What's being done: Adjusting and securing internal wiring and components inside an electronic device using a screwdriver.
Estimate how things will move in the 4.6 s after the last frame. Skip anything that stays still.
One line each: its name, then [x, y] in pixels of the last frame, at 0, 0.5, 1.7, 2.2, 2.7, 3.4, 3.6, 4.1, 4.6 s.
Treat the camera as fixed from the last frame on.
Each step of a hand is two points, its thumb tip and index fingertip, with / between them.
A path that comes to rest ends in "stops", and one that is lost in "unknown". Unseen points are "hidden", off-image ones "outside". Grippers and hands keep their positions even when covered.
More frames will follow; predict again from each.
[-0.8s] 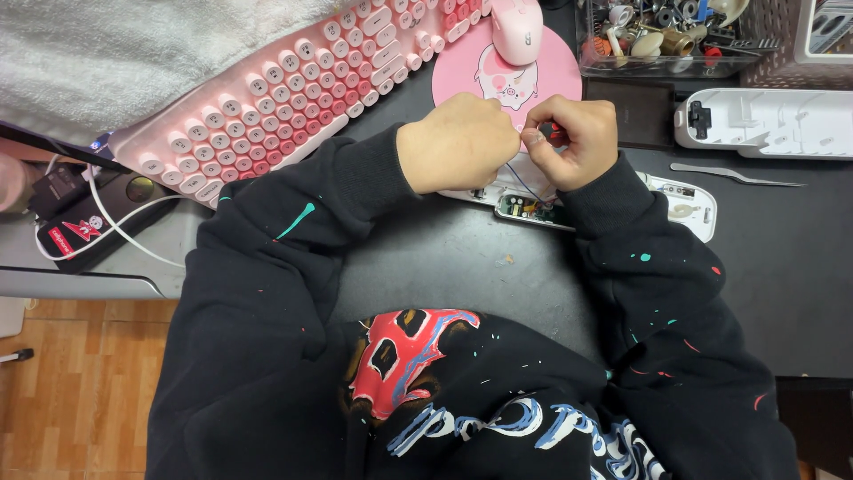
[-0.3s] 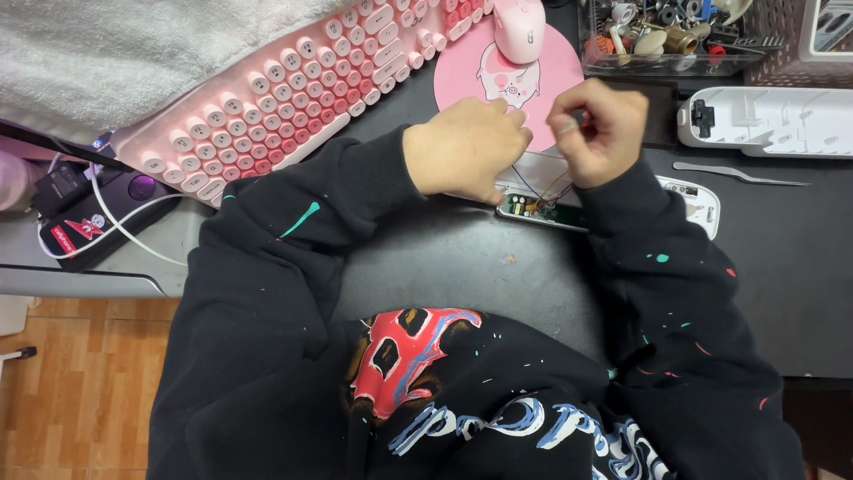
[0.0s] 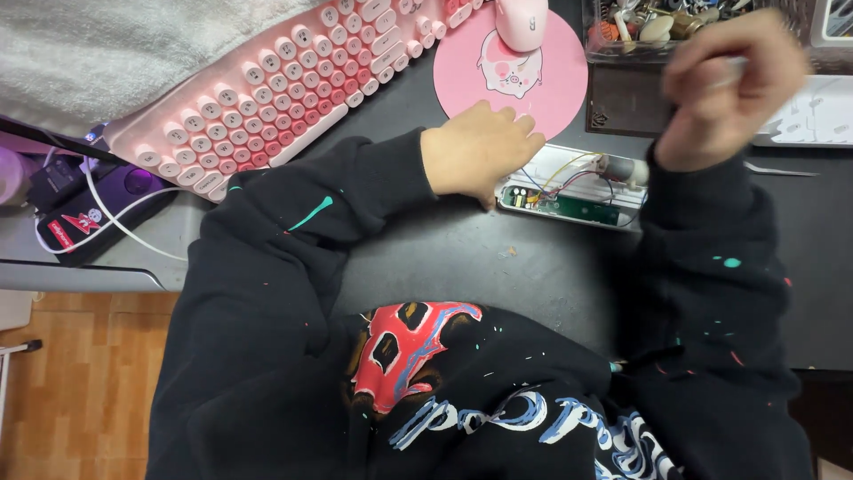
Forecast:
small red-handled screwdriver: [729, 68] hidden hidden hidden [819, 47] [741, 79] [722, 83] [708, 85] [708, 86]
left hand: [487, 208]/[524, 146] [478, 205]/[521, 148] [478, 188]/[514, 134] [447, 193]/[502, 130] [473, 172]/[479, 124] [443, 180]/[492, 122] [446, 180]/[501, 118] [448, 178]/[502, 119] [450, 181]/[492, 131]
right hand: [717, 55]/[678, 63] outside/[821, 61] [834, 47]/[798, 58] unknown

